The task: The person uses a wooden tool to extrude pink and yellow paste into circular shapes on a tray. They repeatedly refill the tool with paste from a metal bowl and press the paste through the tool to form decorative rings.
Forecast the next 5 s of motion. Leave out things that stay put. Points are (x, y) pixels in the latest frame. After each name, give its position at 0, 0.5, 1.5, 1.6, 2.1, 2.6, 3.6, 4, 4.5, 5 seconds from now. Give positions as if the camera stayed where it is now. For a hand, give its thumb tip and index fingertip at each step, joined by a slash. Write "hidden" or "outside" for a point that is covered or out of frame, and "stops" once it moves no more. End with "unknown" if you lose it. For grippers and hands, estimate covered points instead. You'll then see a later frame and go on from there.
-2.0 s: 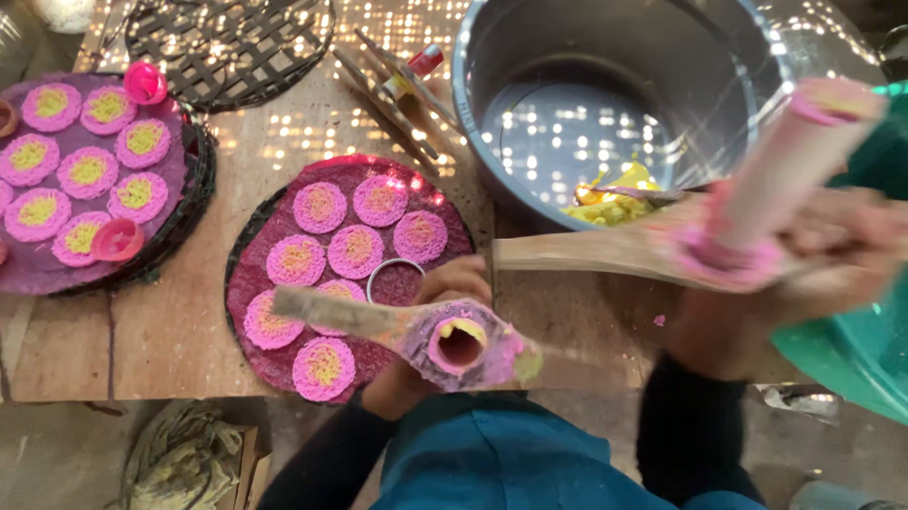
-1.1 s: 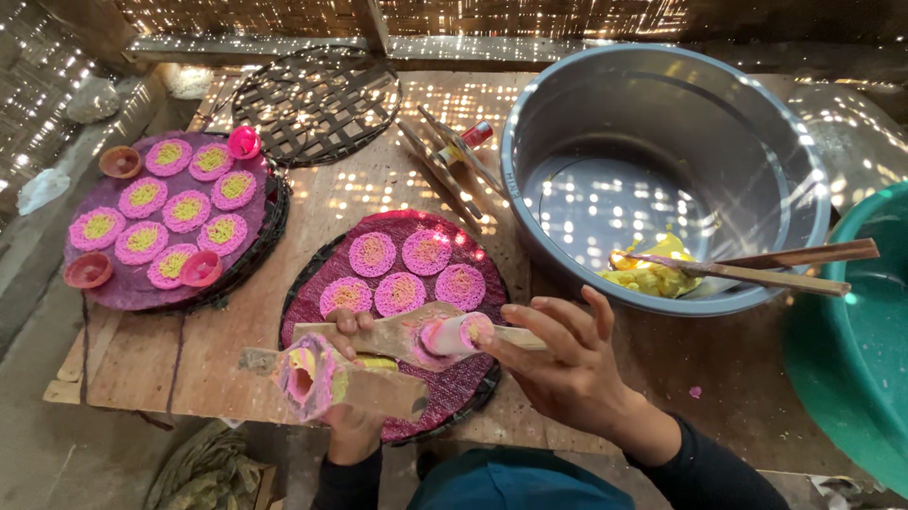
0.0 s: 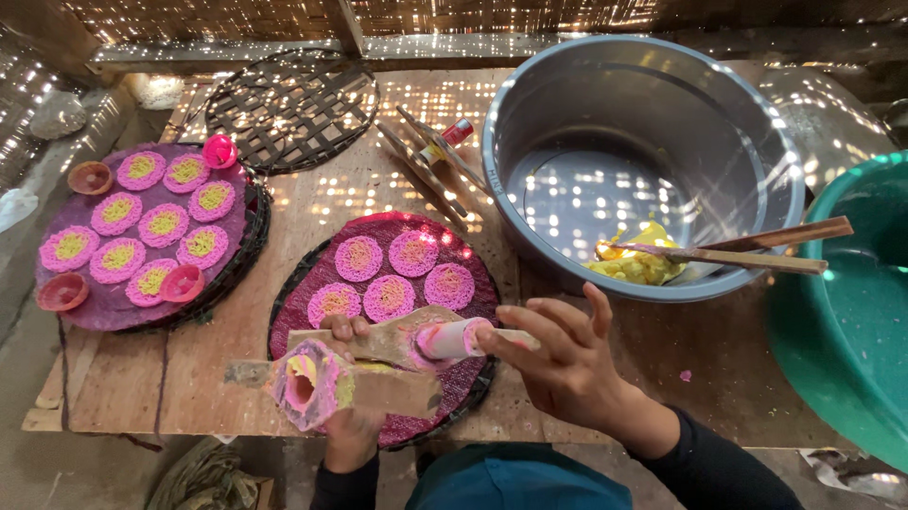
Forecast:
wooden press half with brass barrel: (315, 384) (323, 381) (322, 373) (325, 369) (301, 229) (569, 233) (610, 205) (621, 189) (684, 241) (668, 166)
wooden press half with white plunger: (426, 341) (437, 342) (446, 336) (451, 330) (471, 97) (590, 156) (605, 145) (639, 143) (664, 205) (697, 116)
pink-stained wooden spatula: (724, 256) (724, 256) (724, 256) (724, 256) (724, 256) (786, 270) (751, 299) (784, 334) (819, 329) (800, 290)
left hand: (342, 369)/(343, 353) (350, 375)/(353, 359) (377, 364)/(358, 351) (383, 359)/(358, 344) (462, 274)/(456, 248) (555, 197)/(581, 186) (578, 163)/(610, 156) (655, 191)/(636, 151) (717, 241)/(687, 206) (717, 170)/(670, 125)
right hand: (517, 341)/(483, 332) (526, 342)/(493, 334) (531, 337)/(499, 329) (542, 337)/(510, 322) (700, 212)/(706, 194) (731, 249)/(730, 246) (651, 269)/(643, 264) (845, 319)/(822, 292) (779, 280)/(764, 261) (871, 287)/(876, 268)

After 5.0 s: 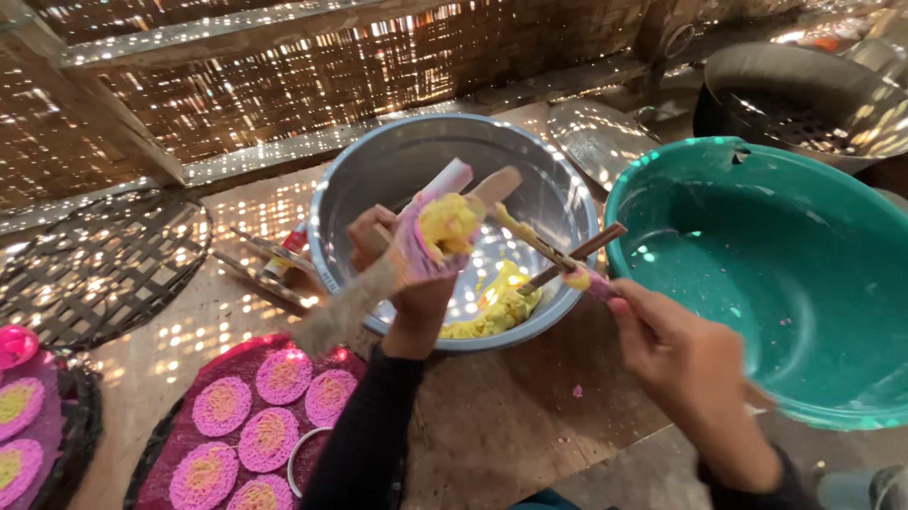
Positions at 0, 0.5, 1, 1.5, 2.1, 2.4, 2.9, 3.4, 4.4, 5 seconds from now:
wooden press half with brass barrel: (433, 237) (398, 235) (162, 458) outside outside outside outside outside outside outside
wooden press half with white plunger: (437, 187) (407, 190) (347, 461) outside outside outside outside outside outside outside
pink-stained wooden spatula: (603, 288) (573, 317) (553, 291) stops
left hand: (475, 227)/(417, 202) (439, 219)/(386, 196) (164, 412)/(169, 386) outside outside outside outside outside outside outside/(39, 482)
right hand: (612, 298)/(610, 279) (562, 326)/(557, 304) (410, 417)/(350, 460) outside/(303, 464) outside outside (302, 479)/(341, 497) (275, 496)/(323, 497) outside outside/(294, 495)

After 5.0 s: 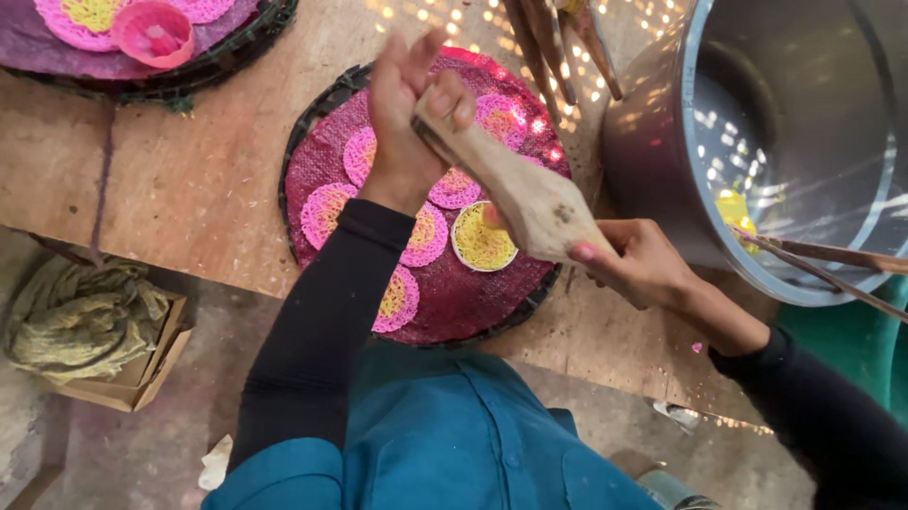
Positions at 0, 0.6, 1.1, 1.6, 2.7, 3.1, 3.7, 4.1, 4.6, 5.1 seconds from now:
wooden press half with brass barrel: (499, 213) (357, 248) (198, 288) (235, 274) (329, 291) (308, 296) (459, 332) (578, 361) (539, 375) (680, 414)
wooden press half with white plunger: (539, 205) (444, 215) (361, 242) (349, 228) (331, 234) (320, 241) (404, 283) (692, 406) (804, 470) outside
white ring mold: (485, 237) (485, 237) (485, 237) (485, 237) (490, 242) (488, 306) (454, 302) stops
left hand: (389, 43)/(442, 42) (504, 260)/(492, 194) (413, 261)/(383, 214) (416, 255)/(374, 208) (402, 260)/(366, 217) (394, 264)/(358, 222) (425, 283)/(407, 241) (602, 382)/(617, 329) (545, 408)/(559, 361) (717, 395)/(739, 385)
right hand: (577, 246)/(577, 257) (546, 231)/(528, 204) (482, 240)/(476, 216) (510, 251)/(501, 243) (503, 285)/(508, 221) (500, 357)/(502, 265) (587, 295)/(631, 231) (859, 179)/(781, 136) (787, 432)/(828, 451) outside

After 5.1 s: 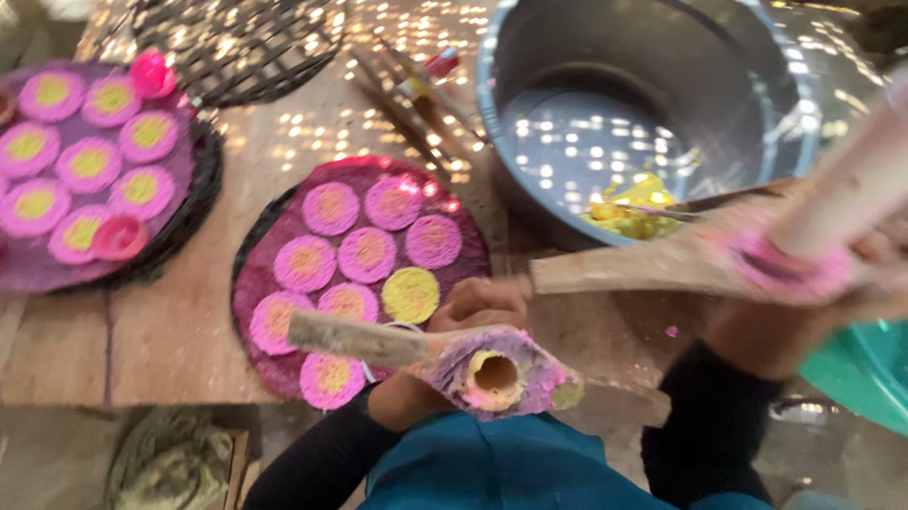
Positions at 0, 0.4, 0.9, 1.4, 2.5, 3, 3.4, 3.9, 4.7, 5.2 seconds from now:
wooden press half with brass barrel: (490, 373) (518, 262) (766, 170) (662, 171) (410, 173) (362, 159) (240, 238) (239, 291) (362, 373) (357, 367)
wooden press half with white plunger: (780, 262) (613, 88) (728, 9) (589, 92) (322, 117) (299, 105) (406, 274) (482, 295) (429, 334) (383, 325)
pink-stained wooden spatula: (695, 214) (829, 221) (824, 175) (773, 163) (619, 233) (551, 260) (693, 241) (689, 219) stops
left hand: (521, 347)/(526, 332) (611, 250)/(599, 207) (768, 135)/(751, 72) (641, 134)/(649, 118) (424, 152)/(389, 118) (375, 146)/(367, 116) (292, 196)/(281, 171) (291, 277)/(263, 250) (405, 392)/(386, 346) (130, 403)/(180, 307)
right hand: (784, 157)/(798, 136) (675, 183)/(670, 154) (849, 167)/(851, 176) (858, 164)/(795, 136) (668, 271)/(654, 212) (585, 295)/(577, 264) (617, 215)/(625, 200) (512, 276)/(445, 257) (455, 423)/(424, 304) (492, 308)/(488, 309)

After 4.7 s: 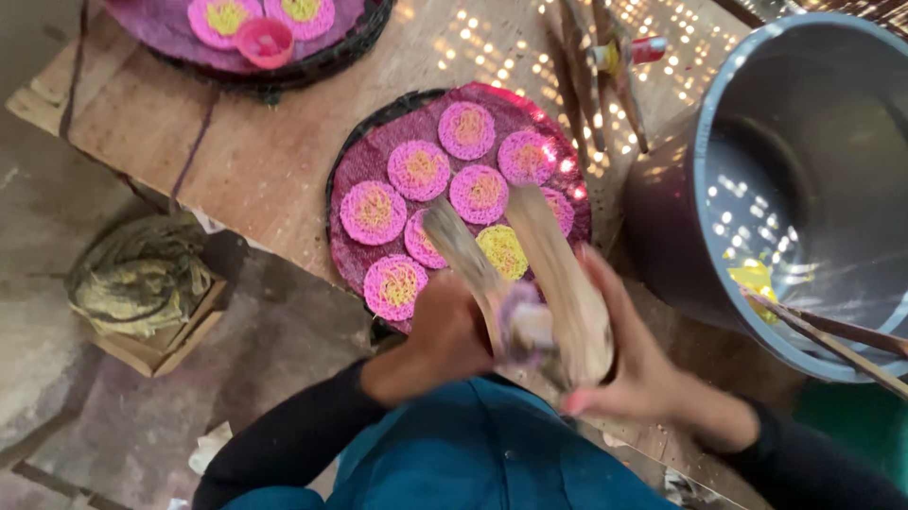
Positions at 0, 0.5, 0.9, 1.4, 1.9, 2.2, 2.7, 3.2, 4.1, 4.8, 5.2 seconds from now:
wooden press half with brass barrel: (504, 315) (485, 304) (463, 302) (479, 304) (455, 303) (455, 312) (436, 269) (441, 298) (239, 313) (254, 304) (253, 294)
wooden press half with white plunger: (575, 312) (526, 280) (498, 287) (512, 285) (485, 283) (487, 293) (491, 275) (494, 285) (342, 265) (349, 259) (353, 252)
left hand: (544, 356)/(541, 303) (323, 229)/(409, 159) (335, 206)/(363, 217) (362, 204)/(378, 213) (317, 190)/(340, 199) (326, 198)/(348, 207) (336, 173)/(364, 180) (484, 300)/(482, 234) (389, 281)/(345, 248) (309, 273)/(344, 236) (302, 263)/(347, 226)
right hand: (572, 409)/(574, 279) (629, 317)/(587, 310) (576, 318)/(560, 303) (575, 314)/(584, 324) (542, 319)/(541, 298) (543, 324)/(560, 328) (546, 310)/(553, 290) (589, 307)/(560, 312) (436, 320)/(437, 312) (459, 310)/(444, 280) (467, 341)/(464, 263)

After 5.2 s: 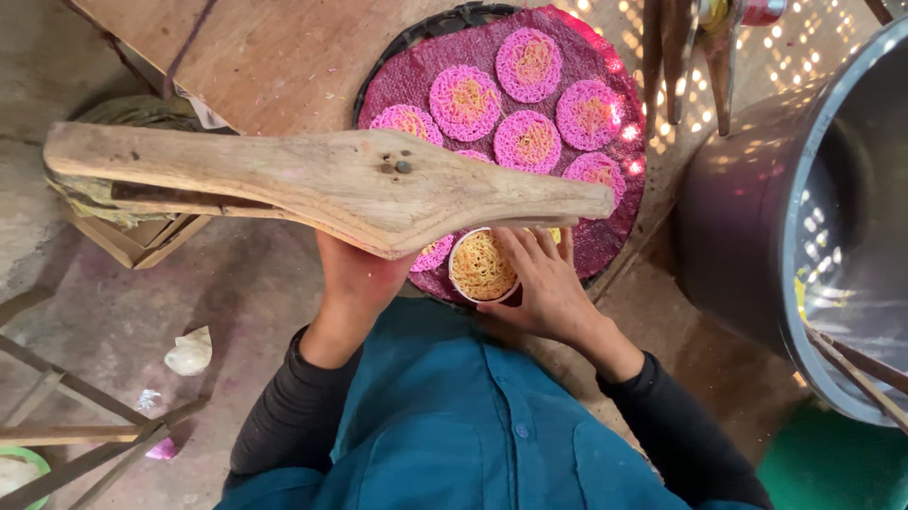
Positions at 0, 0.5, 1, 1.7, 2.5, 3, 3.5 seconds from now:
wooden press half with brass barrel: (263, 210) (382, 241) (513, 276) outside outside stops
wooden press half with white plunger: (386, 187) (375, 185) (572, 310) outside outside stops
white ring mold: (485, 265) (654, 319) (653, 358) (653, 358) (653, 358) (653, 358) hidden
round woven tray with maroon liner: (501, 159) (501, 159) (501, 159) (501, 159) (509, 183) (487, 213) outside
left hand: (325, 185)/(384, 155) (349, 175)/(388, 154) (551, 333)/(594, 270) (364, 258)/(371, 243) (367, 240)/(379, 251) (314, 225)/(324, 240) outside
right hand: (482, 310)/(500, 226) (643, 364)/(674, 280) (588, 413)/(585, 303) outside (657, 196)/(648, 187) (644, 239)/(636, 223) outside

